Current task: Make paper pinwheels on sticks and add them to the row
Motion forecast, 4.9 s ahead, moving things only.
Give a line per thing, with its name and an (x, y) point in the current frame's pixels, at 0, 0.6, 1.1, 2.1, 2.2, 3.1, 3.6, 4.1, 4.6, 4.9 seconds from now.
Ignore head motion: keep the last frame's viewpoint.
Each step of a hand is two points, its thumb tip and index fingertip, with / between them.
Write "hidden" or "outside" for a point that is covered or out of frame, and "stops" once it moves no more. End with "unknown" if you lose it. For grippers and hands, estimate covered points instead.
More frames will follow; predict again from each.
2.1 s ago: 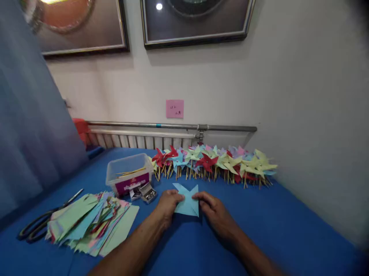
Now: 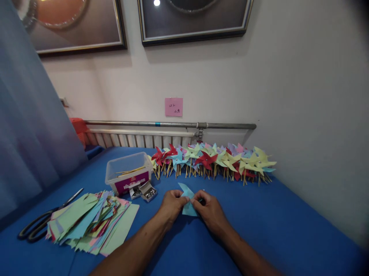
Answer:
light blue paper pinwheel: (189, 201) (190, 198) (191, 201) (184, 192) (184, 192) (186, 193) (186, 193) (188, 194) (191, 200) (192, 198)
left hand: (192, 197)/(186, 200) (192, 195)/(187, 197) (195, 200)/(188, 201) (184, 193)/(177, 192) (185, 194)/(180, 193) (187, 194)/(180, 194) (187, 194)/(182, 194) (188, 195)/(184, 196) (192, 200)/(188, 201) (195, 200)/(189, 202)
right hand: (191, 198)/(194, 203) (190, 195)/(194, 183) (192, 198)/(193, 187) (190, 202)/(187, 202) (191, 198)/(189, 201) (191, 199)/(192, 206) (190, 200)/(191, 207) (192, 192)/(193, 192) (189, 194)/(189, 196) (190, 194)/(190, 198)

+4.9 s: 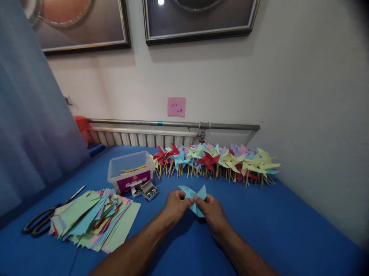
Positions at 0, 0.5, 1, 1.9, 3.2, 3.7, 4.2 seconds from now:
left hand: (197, 200)/(191, 202) (195, 201)/(192, 203) (193, 199)/(190, 202) (192, 198)/(192, 201) (179, 191)/(179, 194) (151, 191)/(150, 193) (152, 190)/(151, 193)

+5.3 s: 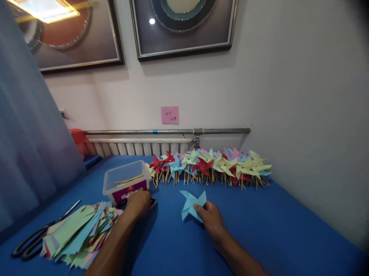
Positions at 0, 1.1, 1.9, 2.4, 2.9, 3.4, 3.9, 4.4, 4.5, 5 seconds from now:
left hand: (148, 200)/(147, 203) (163, 205)/(164, 209) (149, 201)/(149, 203) (150, 197)/(148, 202) (164, 203)/(164, 208) (172, 218)/(173, 221) (184, 205)/(183, 207) (187, 208)/(188, 211) stops

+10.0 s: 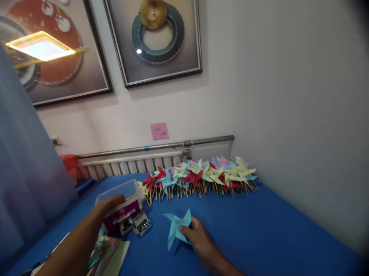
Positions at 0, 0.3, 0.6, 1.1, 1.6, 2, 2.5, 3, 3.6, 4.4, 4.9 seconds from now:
light blue paper pinwheel: (178, 226) (180, 224) (189, 213) (189, 210) (187, 213) stops
thin wooden stick: hidden (122, 185) (158, 199) (173, 209) (166, 219) (178, 222) hidden hidden hidden hidden hidden
right hand: (178, 225)/(177, 223) (180, 222)/(180, 218) (188, 212)/(190, 212) (187, 211)/(190, 211) (185, 213)/(190, 214) stops

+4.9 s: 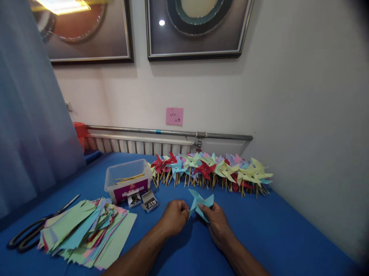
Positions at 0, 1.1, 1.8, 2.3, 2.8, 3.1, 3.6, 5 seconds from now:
light blue paper pinwheel: (199, 204) (200, 203) (200, 203) (200, 203) (200, 202) (204, 198) (197, 187) (199, 183)
thin wooden stick: hidden hidden hidden hidden hidden (190, 210) (186, 202) (194, 204)
left hand: (189, 212)/(189, 216) (188, 212)/(190, 215) (188, 211)/(190, 216) (188, 212)/(190, 216) (189, 212)/(190, 215) (187, 212)/(189, 215) (184, 205)/(182, 208) (196, 213)/(192, 215)
right hand: (198, 202)/(199, 201) (198, 202)/(200, 200) (198, 202)/(199, 202) (198, 202)/(199, 203) (198, 201)/(200, 201) (204, 197)/(206, 196) (210, 192)/(208, 194) (205, 195)/(203, 196)

